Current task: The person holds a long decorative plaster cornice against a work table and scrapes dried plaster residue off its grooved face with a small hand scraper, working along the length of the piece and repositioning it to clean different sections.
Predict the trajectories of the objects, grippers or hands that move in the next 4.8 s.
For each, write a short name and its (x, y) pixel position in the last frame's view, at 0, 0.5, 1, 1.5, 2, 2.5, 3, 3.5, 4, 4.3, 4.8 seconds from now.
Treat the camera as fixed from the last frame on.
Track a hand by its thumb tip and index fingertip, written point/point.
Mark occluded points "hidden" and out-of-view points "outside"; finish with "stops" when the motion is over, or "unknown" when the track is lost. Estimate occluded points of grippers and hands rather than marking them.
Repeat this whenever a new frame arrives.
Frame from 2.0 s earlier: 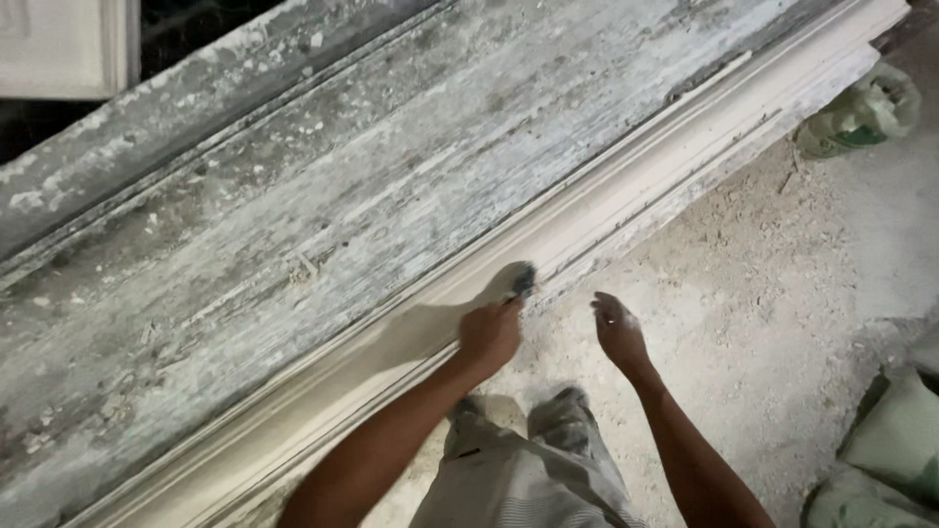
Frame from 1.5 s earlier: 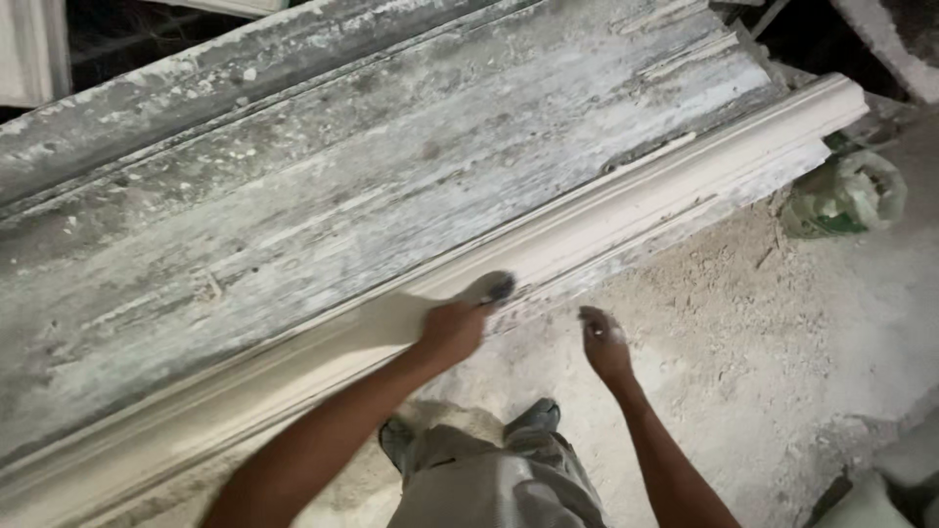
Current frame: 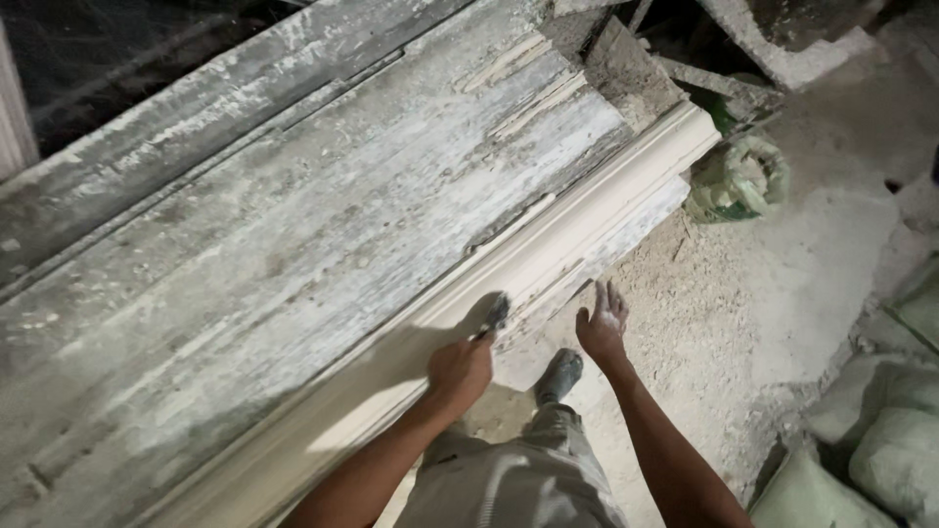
small hand scraper: (493, 318) (513, 298) (548, 268) (575, 254) (629, 213) (692, 167) (586, 104) (495, 262) outside outside outside
left hand: (481, 352)/(490, 341) (509, 329)/(513, 319) (536, 302)/(542, 291) (569, 290)/(578, 274) (631, 239)/(631, 238) (699, 188)/(694, 195) (601, 120)/(600, 110) (505, 292)/(489, 278) outside outside outside
right hand: (581, 308)/(600, 277) (610, 265)/(618, 228) (607, 259)/(610, 221) (614, 259)/(621, 220) (654, 266)/(664, 239) (710, 305)/(718, 285) (736, 321)/(737, 303) (598, 272)/(603, 280) (424, 433)/(426, 423) outside outside

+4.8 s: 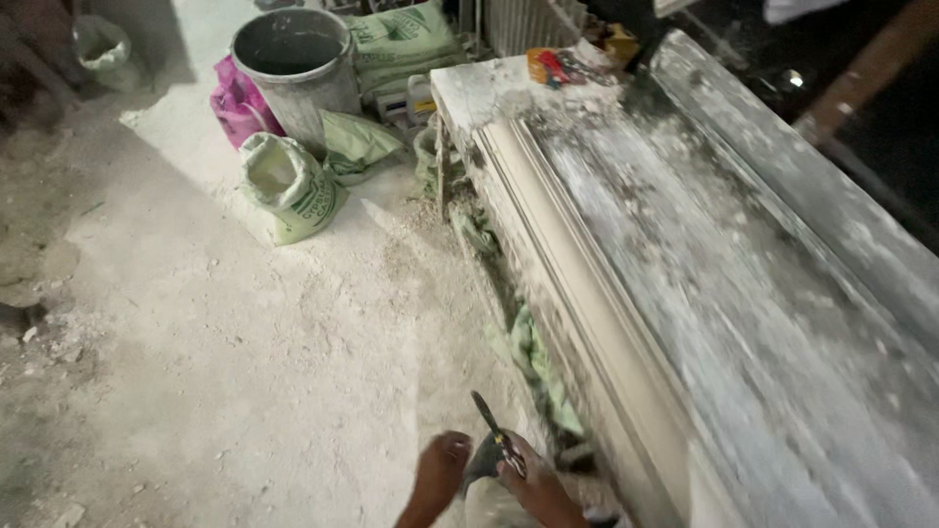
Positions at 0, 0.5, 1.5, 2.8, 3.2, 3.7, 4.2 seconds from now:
small hand scraper: (494, 428) (535, 267) (536, 180) (558, 234) (530, 195) (555, 238) (609, 317)
left hand: (467, 441)/(468, 435) (467, 271)/(453, 242) (513, 176)/(523, 173) (547, 211)/(557, 226) (528, 177)/(535, 194) (556, 219)/(548, 223) (598, 292)/(604, 305)
right hand: (500, 469)/(506, 436) (536, 284)/(545, 268) (534, 179)/(544, 178) (594, 413)/(655, 483) (586, 412)/(649, 483) (590, 407)/(648, 483) (588, 399)/(646, 475)

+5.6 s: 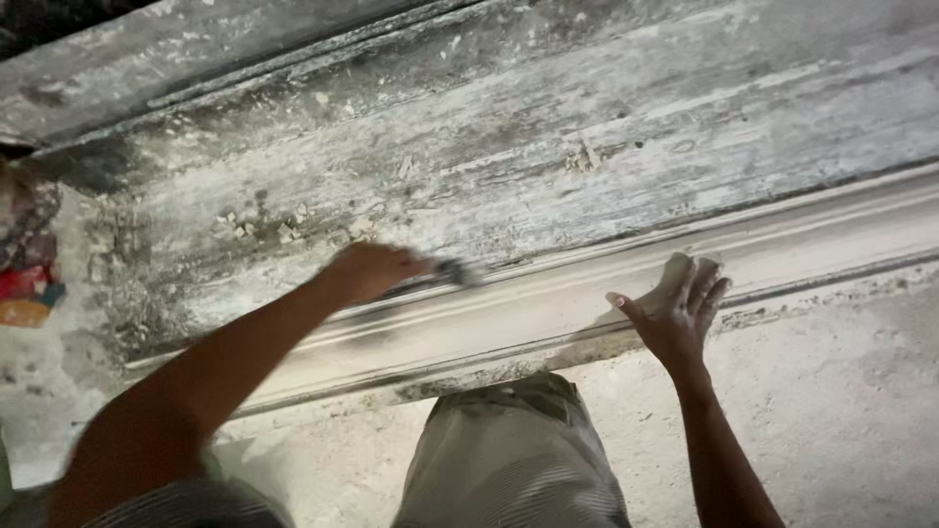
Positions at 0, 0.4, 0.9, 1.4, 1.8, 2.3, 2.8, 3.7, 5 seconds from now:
small hand scraper: (445, 271) (580, 238) (547, 256) (522, 256) (755, 197) (702, 212) (823, 177) (717, 206) (885, 163)
left hand: (395, 275)/(431, 264) (539, 238)/(557, 233) (519, 256)/(528, 248) (487, 252)/(509, 244) (721, 199)/(728, 193) (651, 215)/(677, 199) (804, 174)/(773, 174) (709, 196)/(679, 195) (871, 158)/(832, 161)
right hand: (616, 309)/(633, 278) (618, 297)/(689, 258) (620, 301)/(701, 259) (640, 306)/(734, 275) (686, 301)/(718, 272) (870, 230)/(938, 188) (893, 232)/outside outside outside

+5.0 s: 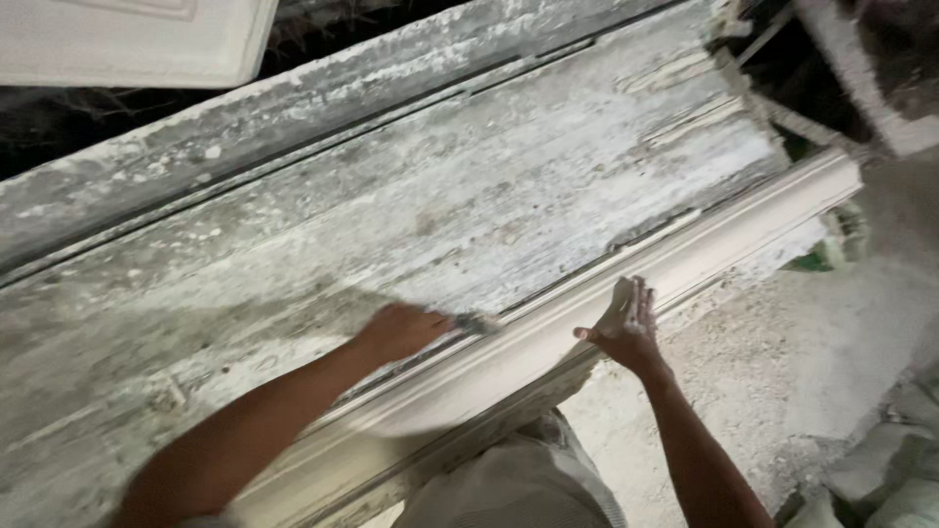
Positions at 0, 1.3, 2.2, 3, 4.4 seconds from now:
small hand scraper: (468, 323) (518, 301) (622, 243) (639, 236) (656, 251)
left hand: (445, 328)/(440, 323) (494, 304)/(487, 307) (594, 241)/(586, 241) (615, 239)/(618, 227) (624, 273)/(628, 263)
right hand: (575, 338)/(629, 278) (619, 323)/(666, 283) (684, 278)/(737, 231) (690, 275)/(740, 229) (689, 278)/(736, 235)

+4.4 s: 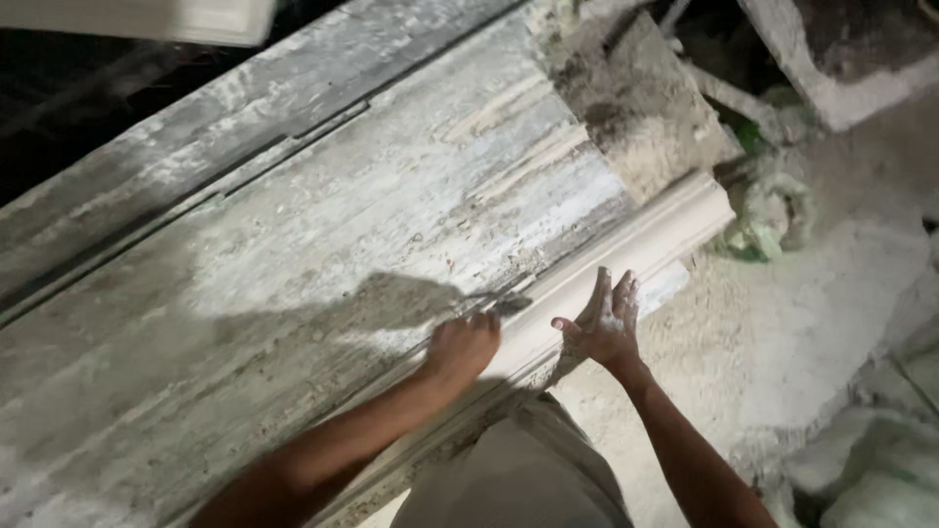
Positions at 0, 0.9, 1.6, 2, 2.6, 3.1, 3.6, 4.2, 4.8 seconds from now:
small hand scraper: (506, 307) (537, 282) (543, 271) (548, 269) (601, 240) (584, 250) (652, 208) (573, 190) (580, 186)
left hand: (470, 337)/(477, 323) (502, 315)/(504, 307) (507, 292)/(509, 281) (517, 283)/(530, 267) (567, 258)/(577, 242) (560, 262)/(548, 269) (624, 219)/(627, 209) (570, 190)/(561, 181) (561, 217)/(572, 193)
right hand: (553, 326)/(606, 271) (553, 324)/(605, 265) (602, 285)/(647, 254) (623, 265)/(660, 249) (625, 274)/(662, 256) (625, 273)/(664, 255) (624, 273)/(662, 258) stops

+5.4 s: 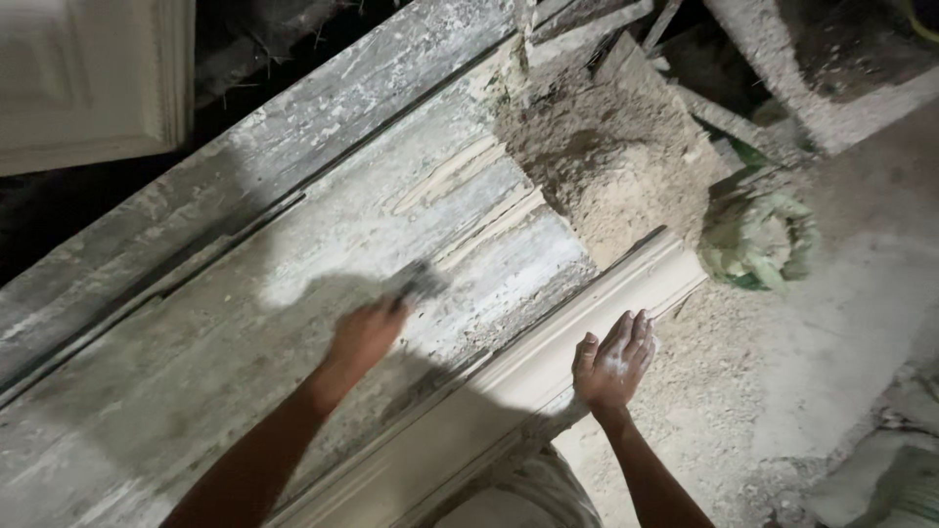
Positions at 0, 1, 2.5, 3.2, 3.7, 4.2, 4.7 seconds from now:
small hand scraper: (415, 287) (474, 240) (421, 205) (437, 210) (443, 199) (458, 183) (489, 190)
left hand: (400, 315)/(390, 310) (460, 262)/(465, 254) (410, 219)/(409, 219) (414, 232)/(415, 226) (431, 217)/(432, 211) (442, 207)/(443, 202) (464, 221)/(474, 198)
right hand: (591, 335)/(633, 314) (595, 326)/(641, 314) (549, 320)/(570, 281) (530, 300)/(542, 258) (526, 300)/(538, 259) (521, 302)/(537, 257) (519, 304)/(534, 262)

